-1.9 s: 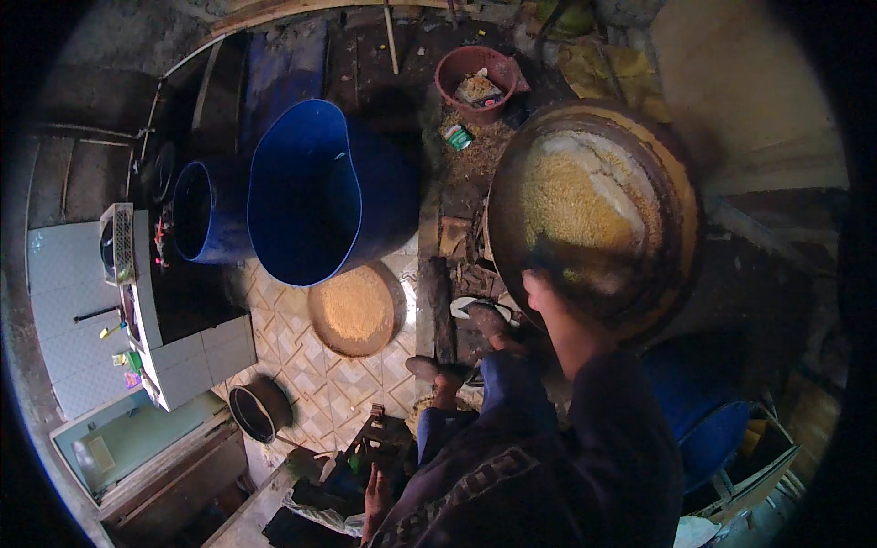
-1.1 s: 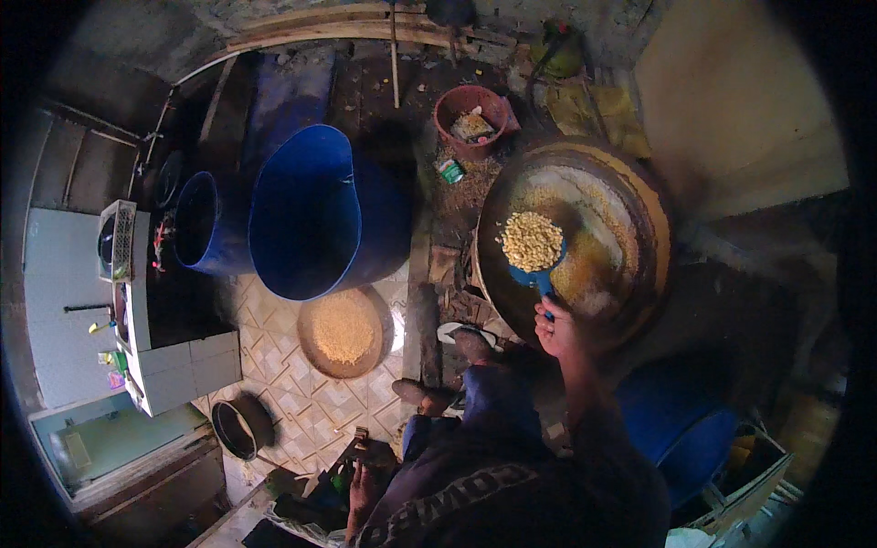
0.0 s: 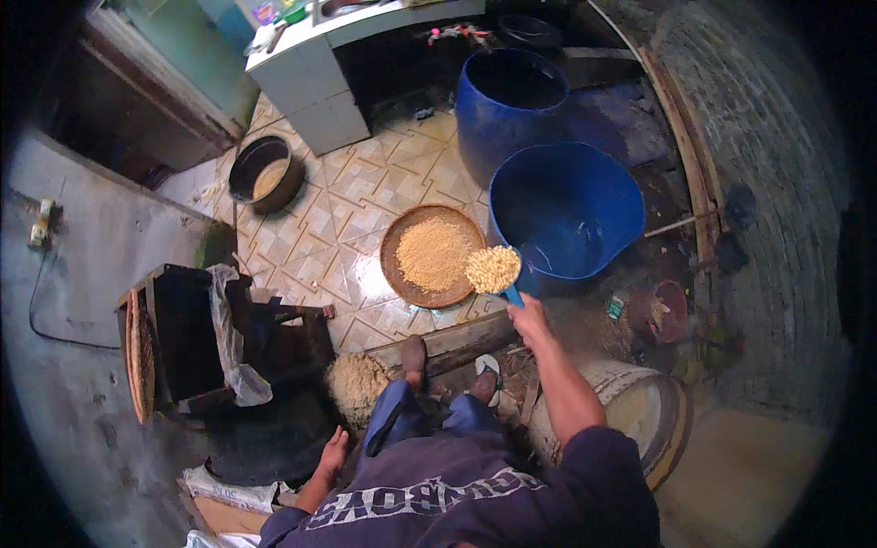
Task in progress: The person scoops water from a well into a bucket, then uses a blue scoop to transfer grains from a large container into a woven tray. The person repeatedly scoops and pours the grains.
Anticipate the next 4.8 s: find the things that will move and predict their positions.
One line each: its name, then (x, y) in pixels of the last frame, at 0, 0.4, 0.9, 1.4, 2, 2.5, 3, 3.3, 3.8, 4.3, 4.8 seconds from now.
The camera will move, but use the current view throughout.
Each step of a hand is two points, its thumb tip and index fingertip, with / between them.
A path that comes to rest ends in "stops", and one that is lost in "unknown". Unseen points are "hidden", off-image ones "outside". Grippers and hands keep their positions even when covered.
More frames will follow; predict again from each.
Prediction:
blue plastic scoop with handle: (496, 273) (483, 221) (512, 205) (650, 404) (582, 434) (599, 397) (617, 411) (634, 429) (627, 386) (483, 272) (478, 210)
left hand: (347, 432)/(340, 426) (339, 440)/(334, 437) (334, 418)/(330, 413) (341, 396)/(351, 379) (342, 400)/(352, 384) (342, 407)/(353, 390) (357, 400)/(368, 380) (367, 406)/(376, 390) (367, 402)/(360, 389) (346, 439)/(339, 434) (338, 439)/(333, 437)
right hand: (510, 304)/(512, 295) (492, 267)/(492, 253) (502, 273)/(513, 243) (613, 419)/(621, 420) (564, 419)/(563, 419) (582, 398)/(581, 398) (594, 437)/(591, 439) (607, 457)/(608, 453) (606, 440)/(611, 423) (501, 305)/(500, 296) (485, 250)/(486, 237)

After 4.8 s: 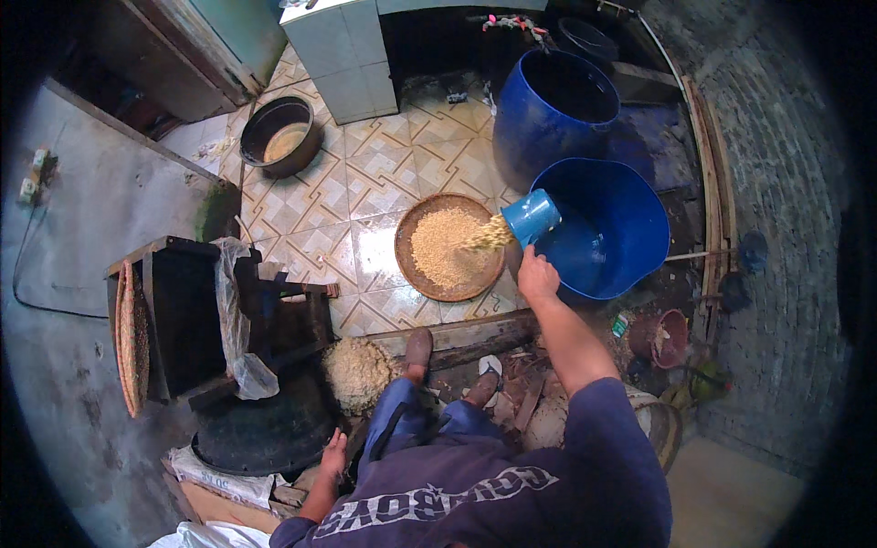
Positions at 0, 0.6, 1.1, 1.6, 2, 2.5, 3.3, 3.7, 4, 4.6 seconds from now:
blue plastic scoop with handle: (530, 219) (594, 255) (627, 444) (553, 461) (564, 429) (602, 437) (626, 407) (544, 305) (540, 255) (555, 213)
left hand: (347, 435)/(338, 429) (347, 416)/(341, 411) (370, 393)/(385, 375) (362, 402)/(363, 381) (373, 431)/(371, 406) (403, 409)/(393, 389) (377, 411)/(370, 398) (354, 429)/(345, 418) (338, 443)/(332, 439) (340, 421)/(335, 415)
right hand: (530, 263)/(532, 249) (565, 317)/(587, 294) (599, 450)/(607, 449) (528, 450)/(528, 453) (555, 422)/(549, 422) (579, 460)/(574, 462) (606, 457)/(610, 442) (548, 346)/(548, 337) (532, 292)/(536, 284) (550, 280)/(558, 249)

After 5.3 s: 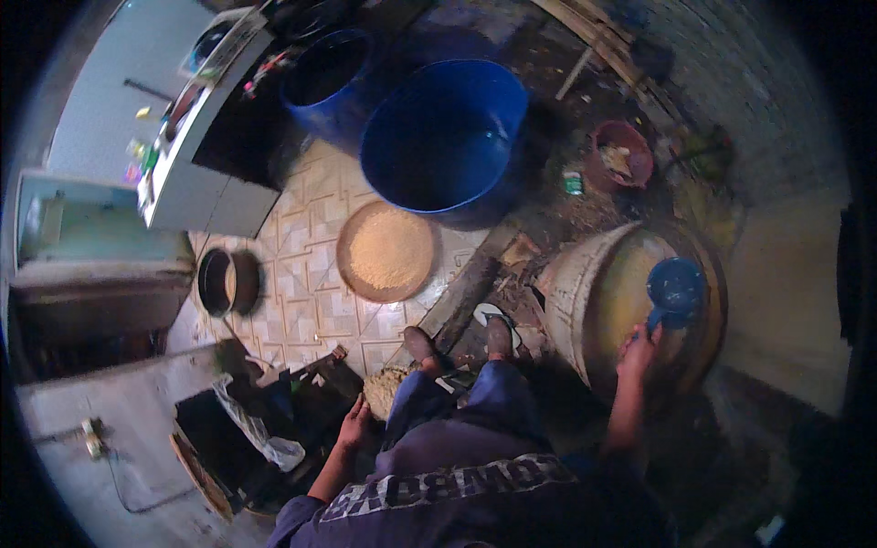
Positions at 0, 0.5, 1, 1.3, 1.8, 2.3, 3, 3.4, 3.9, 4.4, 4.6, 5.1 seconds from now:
blue plastic scoop with handle: (674, 290) (638, 351) (612, 294) (607, 282) (623, 301) (654, 304) (406, 251) (378, 219) (327, 181) (424, 207) (570, 226) (639, 353)
left hand: (365, 405)/(360, 398) (352, 422)/(358, 401) (343, 440)/(347, 431) (366, 430)/(371, 414) (386, 421)/(389, 397) (385, 409)/(378, 397) (379, 444)/(379, 440) (377, 456)/(380, 454) (362, 441)/(365, 438) (369, 432)/(368, 428) (365, 420)/(364, 410) (365, 400)/(369, 377)
right hand: (640, 322)/(649, 318) (610, 339)/(612, 337) (583, 299)/(584, 297) (594, 299)/(594, 297) (610, 342)/(610, 340) (640, 365)/(642, 362) (439, 282)/(437, 273) (399, 250)/(400, 240) (375, 222)/(364, 207) (447, 286)/(453, 252) (556, 312)/(572, 284) (614, 352)/(620, 357)

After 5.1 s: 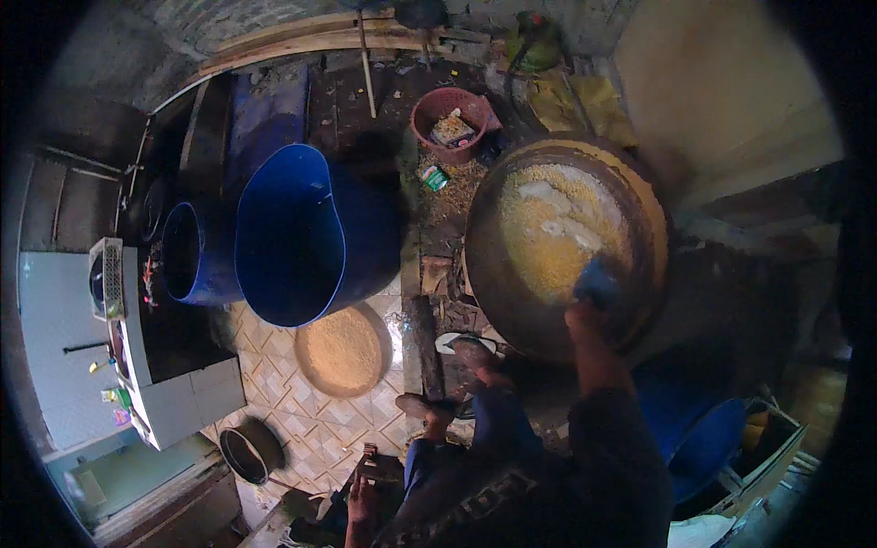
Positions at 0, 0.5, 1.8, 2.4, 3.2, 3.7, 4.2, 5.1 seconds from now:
blue plastic scoop with handle: (596, 284) (552, 247) (531, 256) (329, 364) (241, 362) (239, 345) (468, 193) (549, 293)
left hand: (376, 491)/(367, 472) (387, 509)/(378, 492) (397, 485)/(387, 474) (419, 502)/(418, 496) (427, 520)/(432, 515) (422, 514)/(426, 510) (393, 494)/(392, 489) (384, 511)/(377, 497)
right hand: (569, 304)/(581, 302) (528, 265)/(533, 257) (554, 317)/(549, 301) (374, 382)/(369, 373) (275, 371)/(271, 365) (289, 372)/(273, 357) (488, 276)/(500, 243) (521, 317)/(523, 322)

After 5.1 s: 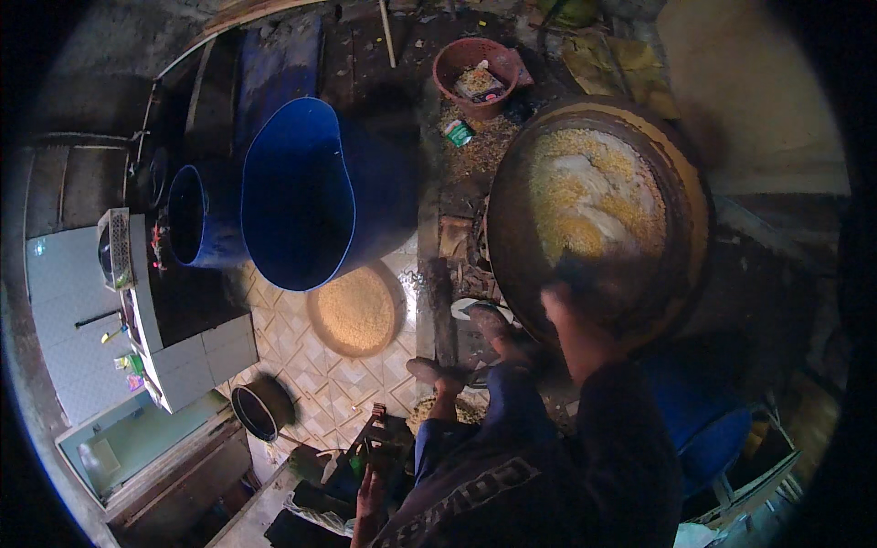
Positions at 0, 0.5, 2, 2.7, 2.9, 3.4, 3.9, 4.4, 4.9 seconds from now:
blue plastic scoop with handle: (573, 270) (533, 242) (312, 343) (243, 325) (224, 327) (251, 324) (595, 212) (616, 254) (551, 208)
left hand: (385, 486)/(379, 472) (391, 487)/(387, 469) (425, 486)/(429, 478) (422, 494)/(427, 488) (415, 495)/(422, 487) (415, 487)/(421, 480) (384, 456)/(382, 447) (386, 484)/(379, 472) (395, 492)/(391, 480)
right hand: (541, 292)/(542, 298) (536, 277)/(534, 272) (350, 355)/(349, 351) (277, 336)/(273, 330) (269, 334)/(254, 328) (302, 371)/(295, 337) (585, 267)/(596, 249) (582, 255)/(584, 254) (536, 229)/(533, 231)

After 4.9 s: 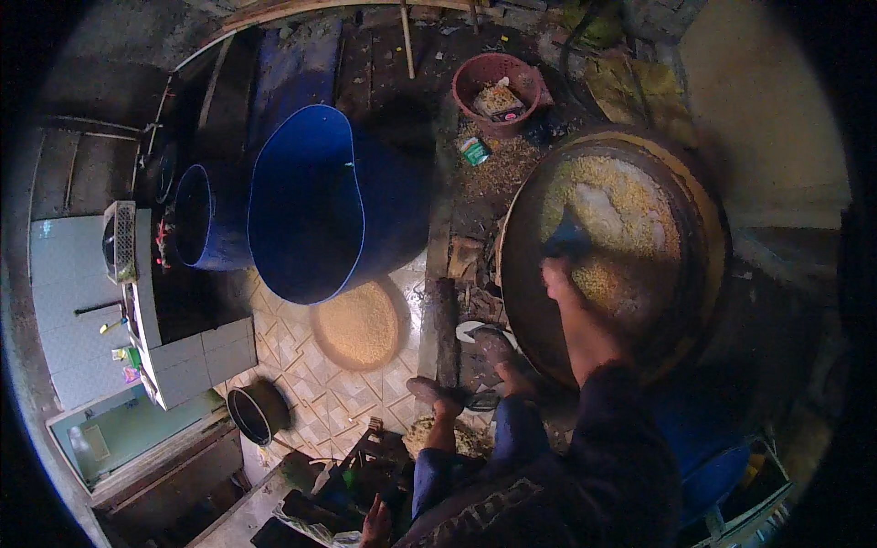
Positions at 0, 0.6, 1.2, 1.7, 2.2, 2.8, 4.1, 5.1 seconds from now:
blue plastic scoop with handle: (566, 236) (551, 247) (587, 257) (512, 294) (330, 359) (271, 332) (587, 209) (547, 278)
left hand: (386, 511)/(383, 498) (378, 496)/(367, 481) (380, 482)/(374, 469) (399, 484)/(393, 473) (418, 504)/(420, 498) (419, 518)/(426, 513) (391, 492)/(381, 478) (379, 509)/(378, 495)
right hand: (548, 256)/(546, 258) (564, 300)/(563, 303) (596, 334)/(592, 319) (552, 383)/(552, 355) (370, 384)/(368, 372) (299, 349)/(297, 340) (572, 291)/(585, 260) (533, 288)/(534, 289)

